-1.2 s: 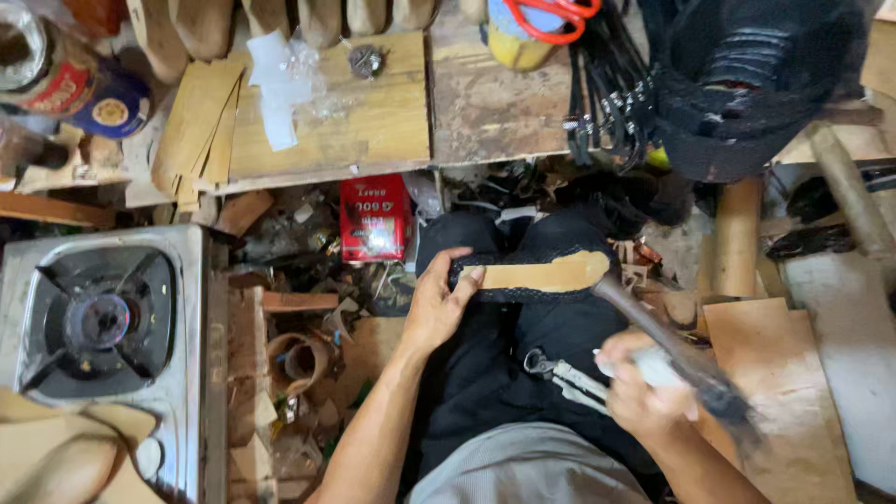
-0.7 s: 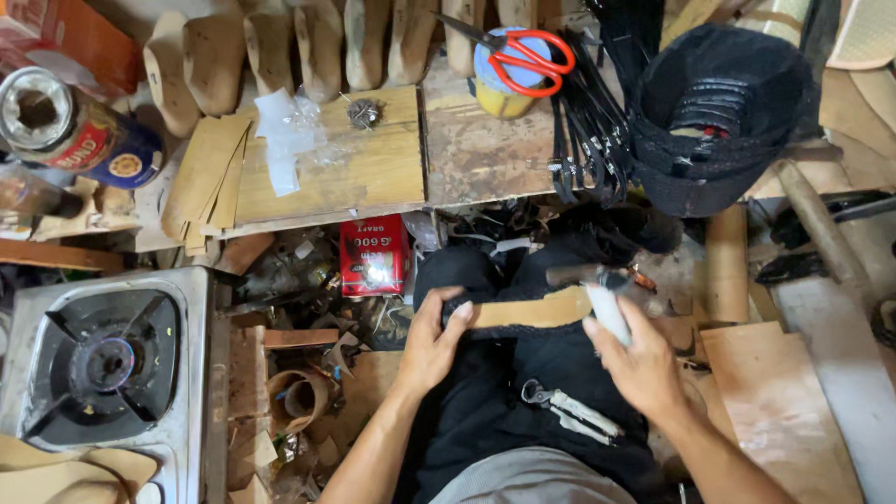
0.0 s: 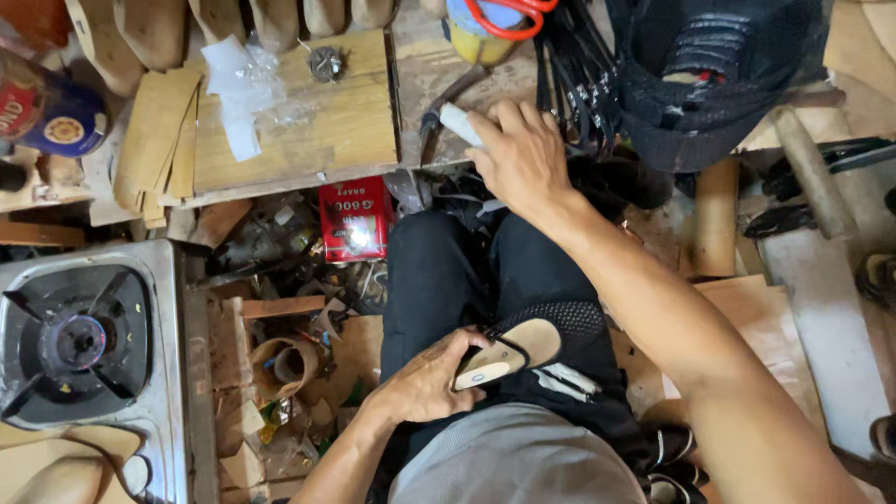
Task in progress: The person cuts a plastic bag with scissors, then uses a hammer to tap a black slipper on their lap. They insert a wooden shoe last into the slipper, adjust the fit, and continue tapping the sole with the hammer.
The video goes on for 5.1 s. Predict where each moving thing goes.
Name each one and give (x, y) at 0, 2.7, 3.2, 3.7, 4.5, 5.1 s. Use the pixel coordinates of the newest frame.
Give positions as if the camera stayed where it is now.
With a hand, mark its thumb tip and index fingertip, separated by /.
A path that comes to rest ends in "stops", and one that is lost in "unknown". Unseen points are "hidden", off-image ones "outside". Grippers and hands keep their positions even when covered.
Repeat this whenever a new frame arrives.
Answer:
hammer with white-wrapped handle: (462, 126) (485, 140) stops
wooden shoe last: hidden hidden hidden hidden (560, 275) (489, 276)
right hand: (474, 153)/(471, 118) (529, 199)/(533, 176) (535, 212)/(540, 185) (519, 354)/(504, 326) (544, 320)/(542, 297) (533, 300)/(508, 245)

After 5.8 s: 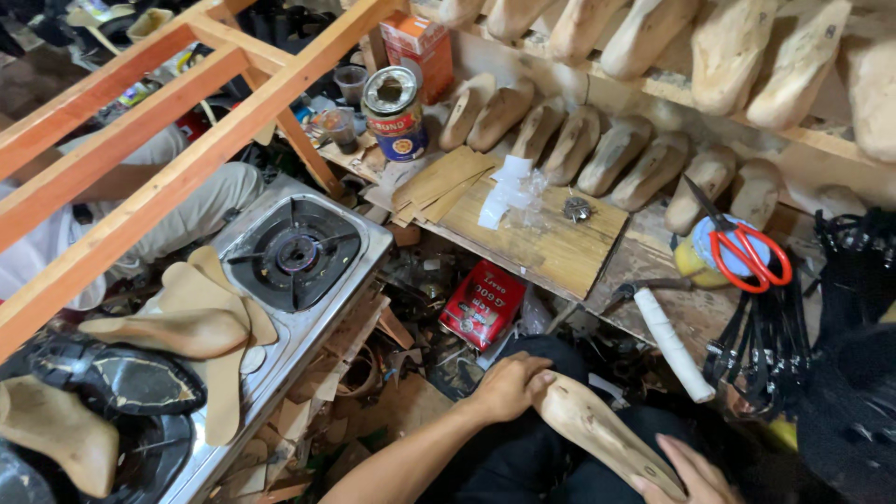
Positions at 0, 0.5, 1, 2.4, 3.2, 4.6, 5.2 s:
left hand: (552, 377)/(549, 363) (539, 381)/(532, 360) (537, 369)/(532, 349) (563, 382)/(567, 377) (553, 367)/(558, 365) (528, 381)/(527, 363) (529, 356)/(532, 345)
right hand: (625, 469)/(640, 412) (749, 426)/(780, 386) (759, 427)/(785, 391) (628, 501)/(632, 465) (646, 496)/(661, 464) (636, 460)/(647, 426) outside

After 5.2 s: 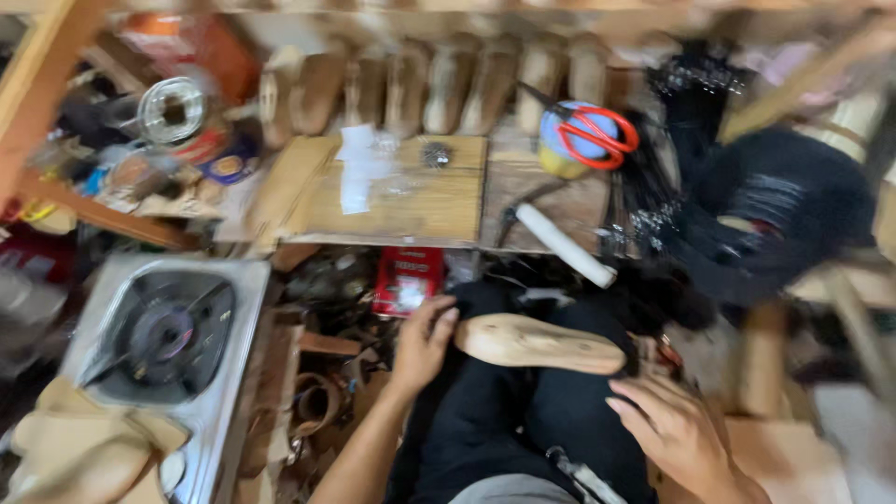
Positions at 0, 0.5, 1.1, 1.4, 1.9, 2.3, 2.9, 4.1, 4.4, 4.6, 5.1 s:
black knit slipper upper: hidden hidden hidden hidden (800, 186) (822, 186) (806, 189) (681, 189) (551, 300) (528, 326) (533, 344)
left hand: (452, 317)/(451, 304) (467, 315)/(466, 304) (469, 322)/(470, 313) (469, 326)/(468, 314) (622, 321)/(629, 299) (822, 210)/(799, 206) (847, 204)/(812, 207) (558, 205)/(540, 190) (491, 331)/(485, 297) (446, 323)/(451, 302) (456, 335)/(455, 345)
right hand: (617, 407)/(620, 386) (800, 446)/(803, 423) (765, 419)/(775, 399) (760, 248)/(773, 235) (844, 179)/(866, 184) (826, 220)/(842, 208) (787, 237)/(793, 226) (762, 267)/(786, 241) (586, 386)/(591, 367) (620, 398)/(622, 381) (625, 384)/(631, 346)

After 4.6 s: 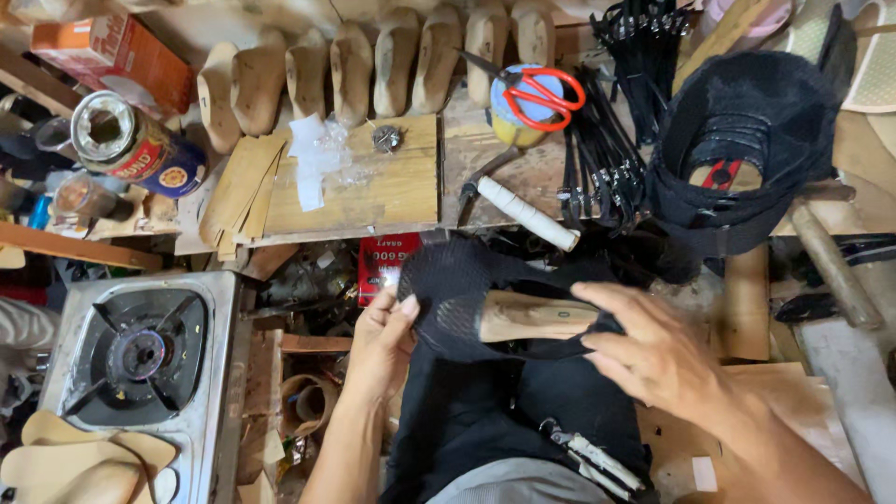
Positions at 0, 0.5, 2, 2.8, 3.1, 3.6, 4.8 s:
black knit slipper upper: (483, 301) (502, 318) stops
small clear plastic piece: hidden hidden (288, 143) (501, 289) (526, 315) (587, 311) (553, 324)
left hand: (415, 308)/(419, 287) (434, 318)/(435, 328) (291, 123)/(292, 127) (493, 297)/(495, 282) (509, 315)/(510, 304) (485, 325)/(468, 296) (511, 329)/(507, 326)
right hand: (592, 360)/(592, 343) (601, 345)/(603, 307) (633, 336)/(639, 303) (512, 294)/(511, 278) (539, 302)/(534, 287) (614, 309)/(608, 301) (594, 325)/(588, 320)

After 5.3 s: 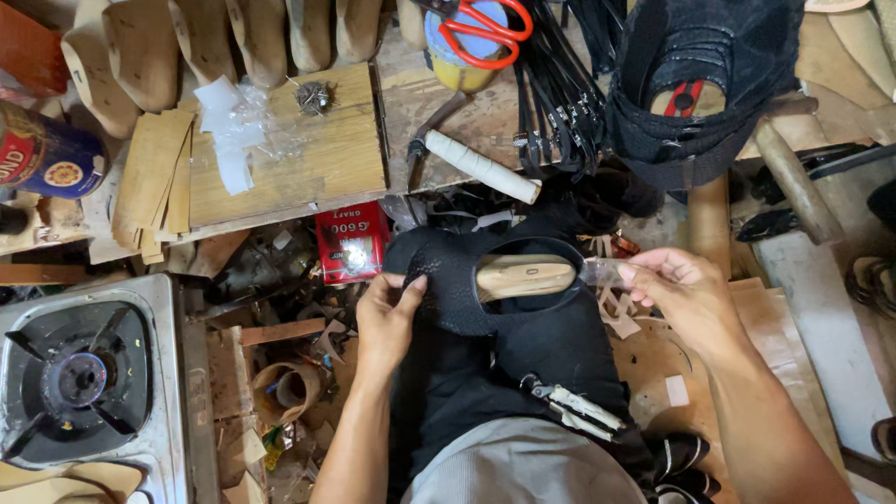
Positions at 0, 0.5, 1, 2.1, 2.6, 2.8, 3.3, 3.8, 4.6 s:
wooden shoe last: (511, 277) (511, 277) (511, 277) (496, 283) (495, 281) (497, 281) (495, 287) (500, 286) (504, 294)
black knit slipper upper: (469, 283) (527, 288) (517, 289) (467, 285) (465, 280) (466, 281) (470, 286) (473, 287) (485, 286)
left hand: (424, 281)/(415, 285) (476, 292)/(468, 299) (464, 297)/(457, 304) (397, 282)/(396, 287) (397, 285)/(391, 289) (395, 282)/(388, 287) (390, 297)/(383, 299) stops
right hand: (630, 271)/(628, 266) (613, 273)/(621, 271) (609, 271)/(614, 268) (568, 288)/(569, 261) (566, 283)/(568, 262) (569, 284)/(570, 261) (572, 290)/(565, 266) (581, 274)/(569, 263) (598, 306)/(587, 274)

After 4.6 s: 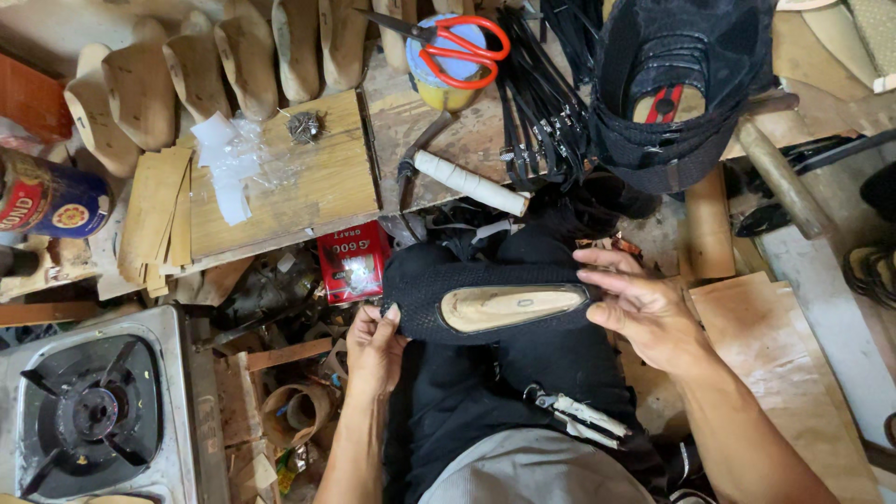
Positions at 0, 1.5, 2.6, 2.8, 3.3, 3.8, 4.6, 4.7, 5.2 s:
wooden shoe last: (500, 307) (513, 295) (508, 289) (507, 293) (520, 284) (501, 293) (508, 285) (509, 288) (519, 288)
black knit slipper upper: (476, 301) (488, 288) (487, 287) (486, 289) (492, 291) (484, 284) (485, 291) (486, 295) (486, 300)
left hand: (391, 310)/(387, 314) (387, 304)/(387, 304) (384, 302)/(387, 304) (379, 302)/(375, 297) (388, 315)/(384, 297) (380, 304)/(381, 303) (393, 311)/(390, 310) (395, 314)/(391, 314) (409, 316)/(399, 314)
right hand: (594, 313)/(582, 281) (634, 294)/(621, 266) (623, 295)/(625, 263) (622, 298)/(626, 269) (635, 287)/(641, 255) (617, 302)/(621, 268) (623, 283)/(621, 249) (614, 284)/(613, 252) (598, 285)/(603, 259)

